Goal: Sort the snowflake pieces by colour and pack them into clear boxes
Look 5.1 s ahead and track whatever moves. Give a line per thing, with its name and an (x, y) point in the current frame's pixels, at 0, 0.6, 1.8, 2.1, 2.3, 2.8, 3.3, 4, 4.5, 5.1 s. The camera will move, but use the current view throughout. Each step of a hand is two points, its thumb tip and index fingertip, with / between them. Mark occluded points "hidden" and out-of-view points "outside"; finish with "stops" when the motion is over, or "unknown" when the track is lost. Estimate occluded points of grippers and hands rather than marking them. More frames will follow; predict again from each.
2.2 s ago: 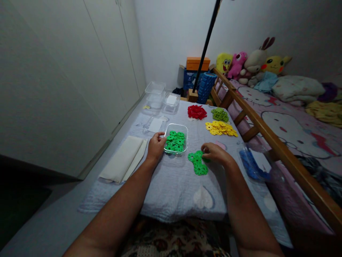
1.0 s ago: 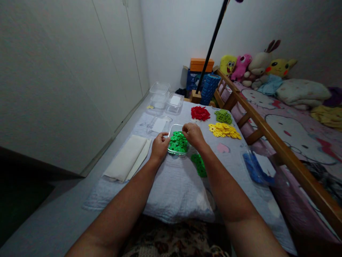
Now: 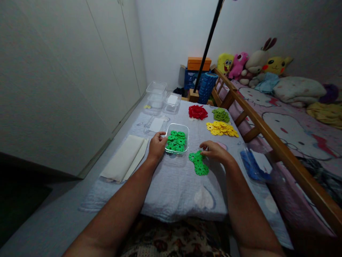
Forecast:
green snowflake piece: (202, 154) (202, 154) (174, 138) hidden hidden hidden hidden hidden hidden hidden
green snowflake piece: hidden hidden hidden (198, 154) (198, 154) (198, 154) (193, 138) (174, 134) hidden hidden
right hand: (202, 154)/(199, 149) (204, 155)/(205, 153) (178, 140)/(175, 139) (198, 144)/(197, 144) (200, 155)/(199, 154) (201, 155)/(201, 153) (196, 137)/(198, 138) (179, 130)/(176, 131) (192, 136)/(190, 136) (194, 157)/(193, 155)

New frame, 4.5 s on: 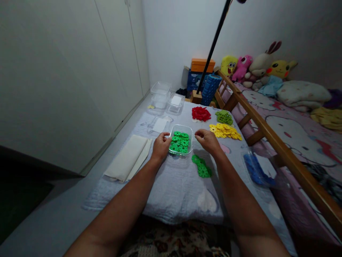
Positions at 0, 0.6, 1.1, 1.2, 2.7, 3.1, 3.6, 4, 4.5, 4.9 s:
green snowflake piece: (196, 158) (195, 158) (198, 146) (195, 144) hidden hidden hidden hidden hidden hidden
green snowflake piece: hidden hidden (201, 162) (201, 162) (201, 162) (200, 160) (202, 151) (185, 141) hidden hidden
right hand: (196, 137)/(193, 138) (197, 159)/(196, 157) (200, 145)/(203, 145) (197, 142)/(200, 143) (202, 165)/(201, 161) (201, 157)/(202, 157) (204, 149)/(205, 148) (189, 141)/(187, 141) (191, 142)/(189, 141) (201, 159)/(200, 156)

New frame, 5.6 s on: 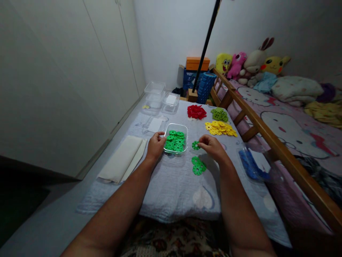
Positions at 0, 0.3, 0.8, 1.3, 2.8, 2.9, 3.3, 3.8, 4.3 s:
green snowflake piece: (196, 145) (184, 138) (177, 137) hidden hidden hidden hidden hidden hidden
green snowflake piece: (196, 161) (196, 161) (196, 161) (196, 161) (195, 152) (194, 144) (179, 139) hidden hidden
right hand: (198, 145)/(200, 145) (188, 138)/(187, 137) (181, 137)/(178, 137) (194, 142)/(193, 142) (198, 152)/(198, 151) (196, 143)/(196, 143) (183, 139)/(180, 139) (188, 140)/(185, 138) (196, 165)/(194, 159)

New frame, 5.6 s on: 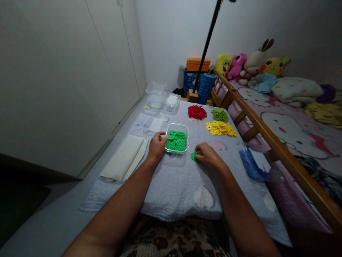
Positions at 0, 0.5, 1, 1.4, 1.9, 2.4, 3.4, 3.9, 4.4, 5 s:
green snowflake piece: (194, 156) (195, 156) (195, 154) (195, 153) (194, 150) (194, 149) (182, 137) hidden hidden hidden
green snowflake piece: (198, 158) (199, 157) (199, 155) (198, 154) (197, 151) (198, 151) (198, 153) (198, 154) (198, 153) (176, 138)
right hand: (197, 156)/(195, 153) (196, 163)/(195, 156) (196, 160)/(195, 153) (196, 157)/(195, 151) (196, 153)/(195, 149) (195, 152)/(196, 149) (184, 136)/(182, 137) (200, 154)/(199, 150) (200, 153)/(202, 152) (180, 139)/(178, 140)

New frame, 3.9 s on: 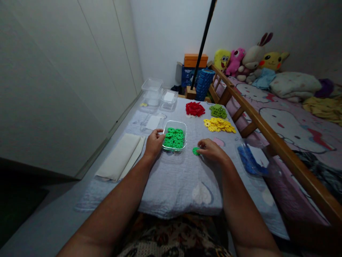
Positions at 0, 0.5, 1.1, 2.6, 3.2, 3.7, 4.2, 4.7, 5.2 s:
clear plastic box: (174, 136) (174, 136) (174, 136) (181, 140) (184, 140) stops
clear lid with white label: (153, 122) (153, 122) (153, 122) (153, 122) (153, 123) (159, 122) (180, 131) (184, 135) (184, 137)
green snowflake piece: (196, 151) (196, 150) (173, 136) hidden hidden hidden hidden hidden hidden
left hand: (165, 135)/(164, 132) (165, 135)/(164, 132) (165, 135)/(164, 132) (168, 135)/(170, 134) (157, 132)/(156, 132) (163, 133)/(163, 133) (185, 148)/(186, 148) (193, 152)/(192, 151) (172, 132)/(170, 127)
right hand: (198, 151)/(198, 147) (198, 150)/(200, 149) (178, 136)/(175, 137) (191, 136)/(193, 132) (194, 136)/(195, 132) (195, 136)/(195, 133) (198, 134)/(197, 133) (197, 134)/(198, 132) (193, 136)/(197, 130)

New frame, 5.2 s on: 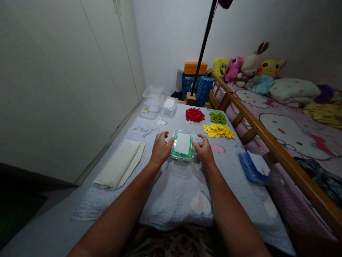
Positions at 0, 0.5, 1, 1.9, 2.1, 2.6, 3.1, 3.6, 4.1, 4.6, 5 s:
left hand: (171, 139)/(169, 134) (174, 142)/(173, 142) (174, 142)/(172, 141) stops

